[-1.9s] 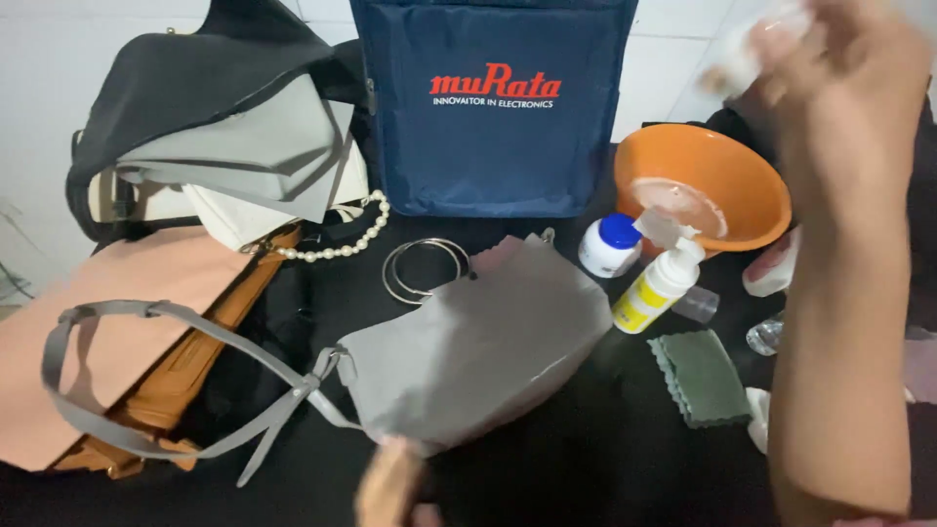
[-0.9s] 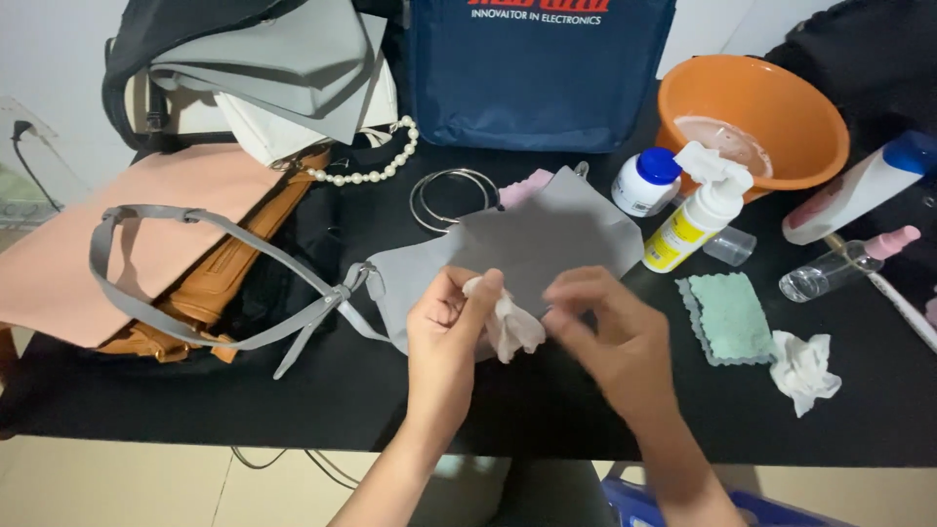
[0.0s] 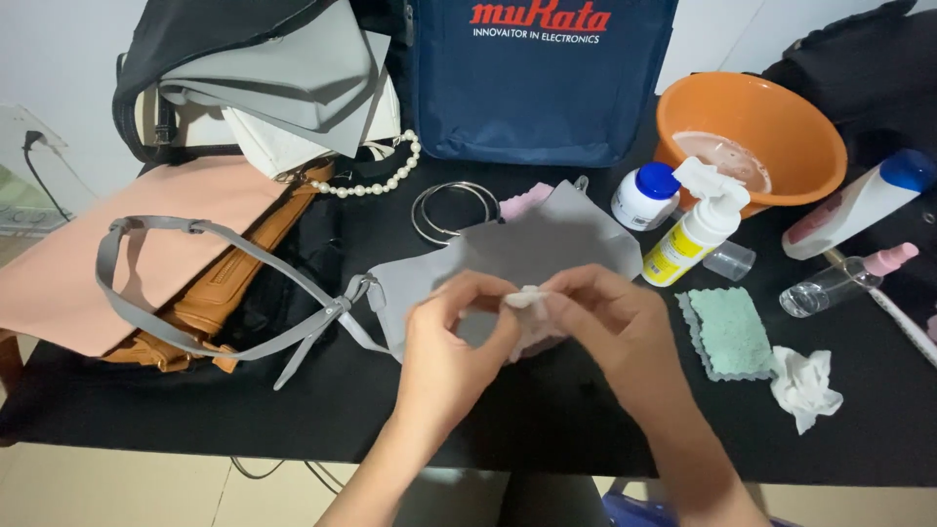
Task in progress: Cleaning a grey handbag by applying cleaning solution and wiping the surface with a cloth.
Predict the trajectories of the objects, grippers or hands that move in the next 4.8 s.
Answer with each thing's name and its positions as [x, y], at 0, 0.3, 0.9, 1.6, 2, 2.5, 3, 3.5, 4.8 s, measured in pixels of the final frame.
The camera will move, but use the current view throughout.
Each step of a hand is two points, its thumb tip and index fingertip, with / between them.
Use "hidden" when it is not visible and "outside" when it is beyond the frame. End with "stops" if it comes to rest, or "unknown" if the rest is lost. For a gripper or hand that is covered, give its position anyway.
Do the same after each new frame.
white wet wipe: [530, 318] [508, 315] [510, 300] [469, 295] [492, 290] [526, 329] [533, 333] [512, 318] [507, 312]
left hand: [513, 304]/[522, 299] [477, 297]/[499, 291] [448, 271]/[474, 271] [472, 281]/[488, 293] [492, 294]/[496, 301] [512, 311]/[512, 325] [498, 324]/[517, 338] [422, 276]/[443, 312] [474, 285]/[485, 284]
right hand: [548, 302]/[536, 296] [531, 324]/[529, 310] [562, 281]/[552, 306] [490, 332]/[505, 325] [510, 321]/[516, 324] [532, 327]/[534, 313] [554, 335]/[556, 340] [617, 273]/[606, 270] [571, 316]/[567, 311]

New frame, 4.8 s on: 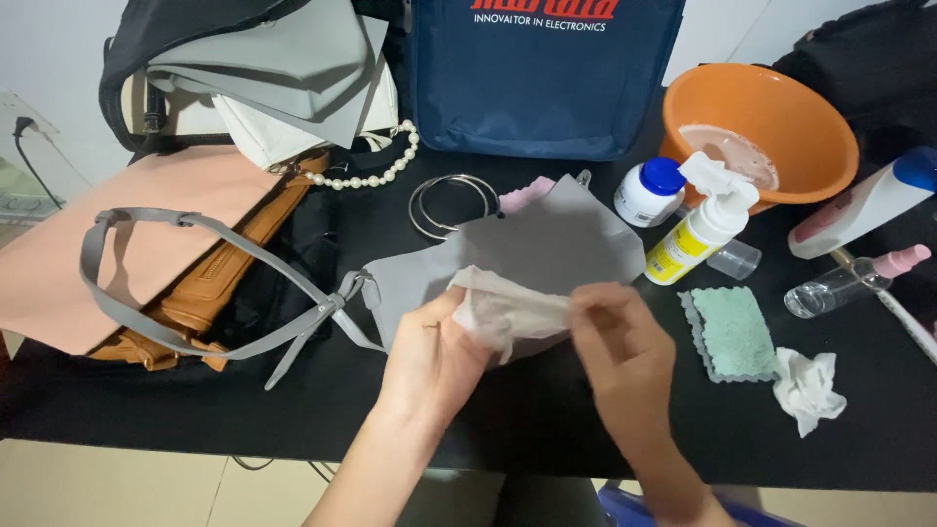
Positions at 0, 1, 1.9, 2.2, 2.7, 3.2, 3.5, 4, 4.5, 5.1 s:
white wet wipe: [505, 312] [502, 339] [805, 325] [608, 350] [514, 401] [736, 509] [851, 434] outside outside outside
white wet wipe: [807, 388] [807, 388] [807, 388] [807, 388] [807, 388] [807, 388] [807, 388] [807, 388] [842, 369] [569, 319]
left hand: [472, 283]/[483, 283] [481, 304]/[515, 281] [437, 311]/[466, 295] [421, 322]/[445, 303] [432, 327]/[457, 309] [417, 334]/[439, 314] [351, 353]/[370, 335] [368, 352]/[390, 335] [398, 373]/[410, 352] [489, 296]/[502, 310]
right hand: [572, 318]/[568, 313] [590, 268]/[544, 311] [880, 281]/[870, 285] [607, 402]/[608, 369] [534, 440]/[506, 385] [714, 510]/[690, 489] [926, 443]/[921, 449] outside [840, 361]/[842, 364] [647, 307]/[634, 306]

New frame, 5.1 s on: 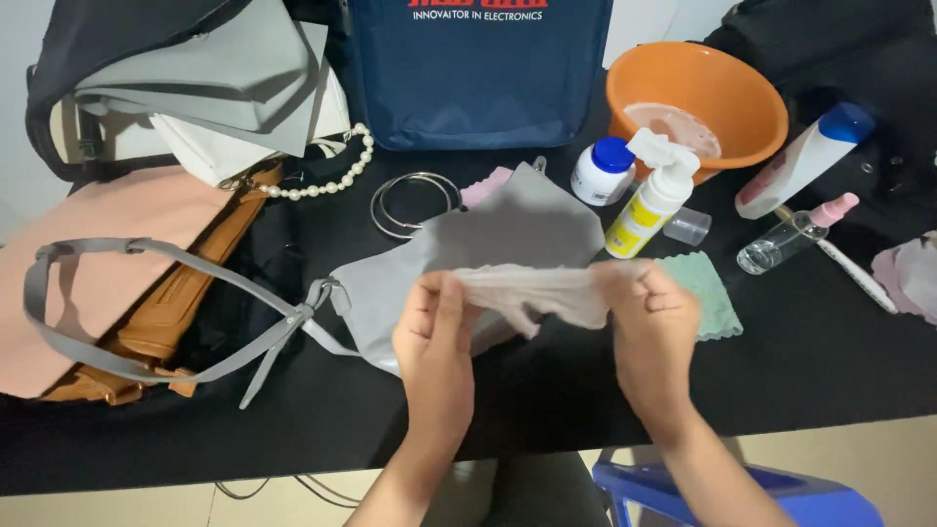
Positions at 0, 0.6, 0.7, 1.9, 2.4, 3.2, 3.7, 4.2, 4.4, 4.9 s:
white wet wipe: [530, 294] [505, 360] [500, 356] outside outside [442, 372] [653, 305] [393, 269] [399, 294] [398, 310]
left hand: [450, 280]/[464, 293] [503, 295]/[506, 299] [507, 309]/[490, 311] [427, 428]/[458, 403] [382, 438]/[399, 416] [401, 337]/[413, 332] [376, 333]/[382, 326] [348, 314]/[359, 311] [349, 284]/[352, 284] [330, 248]/[342, 254]
right hand: [603, 274]/[592, 275] [515, 328]/[495, 317] [510, 307]/[516, 334] outside/[805, 20] outside [492, 379]/[511, 379] [681, 243]/[655, 253] [430, 297]/[433, 239] [420, 343]/[428, 314] [399, 310]/[416, 274]

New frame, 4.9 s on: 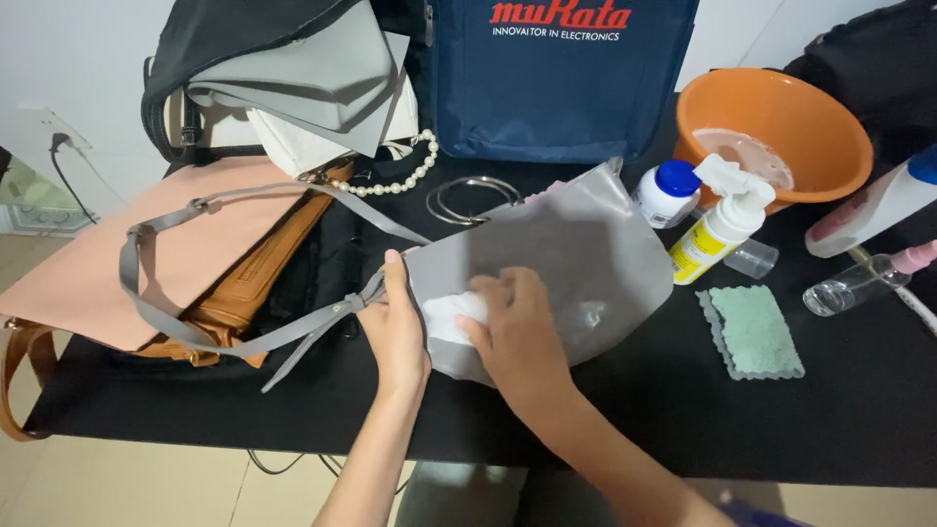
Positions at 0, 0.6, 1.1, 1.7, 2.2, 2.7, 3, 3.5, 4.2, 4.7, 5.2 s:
white wet wipe: [455, 315] [416, 283] [414, 277] [474, 280] [560, 273] [539, 287] [565, 310] [533, 282] [555, 293] [582, 306] [538, 293]
grey handbag with ring handles: [539, 275] [524, 270] [524, 271] [520, 281] stops
left hand: [400, 249]/[407, 255] [367, 257]/[406, 254] [368, 250]/[400, 257] [380, 287]/[370, 252] [519, 246]/[517, 265] [517, 263]/[520, 261] [500, 286]/[511, 283] [441, 248]/[487, 248] [539, 285]/[538, 285] [545, 310]/[565, 311] [471, 292]/[485, 281]
right hand: [456, 315]/[475, 281] [413, 310]/[408, 291] [420, 263]/[413, 221] [470, 243]/[465, 234] [573, 274]/[554, 231] [576, 263]/[565, 235] [636, 265]/[637, 298] [654, 255]/[624, 274] [602, 256]/[596, 249] [639, 218]/[613, 234] [614, 225]/[602, 219]

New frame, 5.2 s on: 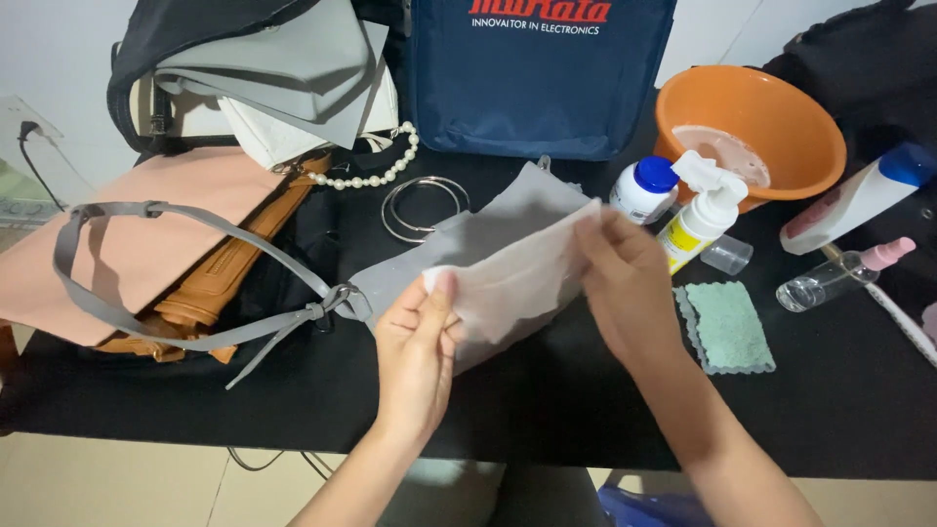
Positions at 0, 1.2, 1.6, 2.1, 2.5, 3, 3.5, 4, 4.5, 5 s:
white wet wipe: [512, 285] [523, 308] [578, 208] [459, 272] [442, 236] [469, 328] [410, 241] [419, 317] [472, 380] [655, 279]
grey handbag with ring handles: [483, 261] [483, 261] [483, 261] [479, 267] [490, 251] [496, 264] [502, 267] [499, 261] [507, 271] [495, 275]
left hand: [445, 285]/[461, 274] [491, 273]/[516, 264] [350, 304]/[374, 312] [356, 253]/[372, 261] [346, 208]/[407, 209] [335, 246]/[420, 217] [341, 247]/[409, 228] [332, 250]/[413, 223] [338, 256]/[418, 228] [327, 251]/[408, 217]
right hand: [588, 218]/[577, 212] [644, 256]/[577, 236] [678, 183]/[598, 183] [444, 349]/[448, 301] [390, 323]/[404, 240] [483, 418]/[448, 353] [409, 332]/[387, 252] [428, 421]/[396, 349] [506, 422]/[466, 421] [643, 292]/[637, 321]

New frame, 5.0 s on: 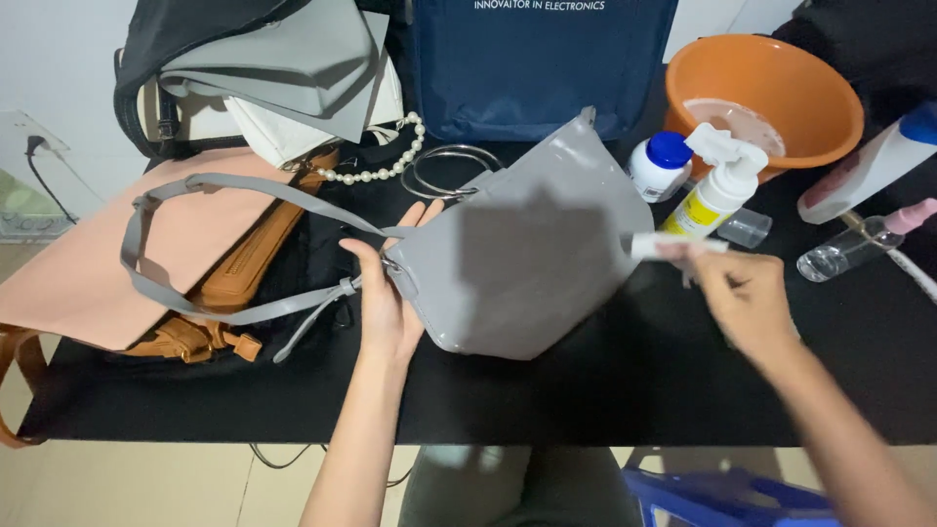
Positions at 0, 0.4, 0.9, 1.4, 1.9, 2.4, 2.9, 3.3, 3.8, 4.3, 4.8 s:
white wet wipe: [674, 249] [441, 253] [485, 241] [567, 236] [477, 286] [603, 240] [507, 289] [604, 248] [529, 259] [400, 236] [565, 261]
grey handbag with ring handles: [520, 246] [532, 227] [529, 232] [527, 237] [546, 218] [541, 221] [538, 227] [535, 246] [522, 247] [532, 241] [520, 253]
left hand: [345, 238]/[421, 202] [362, 226]/[424, 199] [397, 233]/[416, 199] [396, 237]/[420, 200] [390, 238]/[418, 198] [390, 234]/[429, 202] [373, 237]/[414, 204] [370, 239]/[437, 222] [360, 235]/[424, 221] [350, 248]/[411, 219] [321, 253]/[418, 216]
right hand: [662, 262]/[657, 292] [408, 320]/[397, 259] [469, 306]/[451, 236] [543, 283]/[540, 226] [470, 398]/[440, 310] [607, 312]/[583, 252] [495, 374]/[488, 299] [592, 325]/[581, 265] [450, 333]/[502, 256] [376, 354]/[369, 261] [571, 331]/[548, 284]

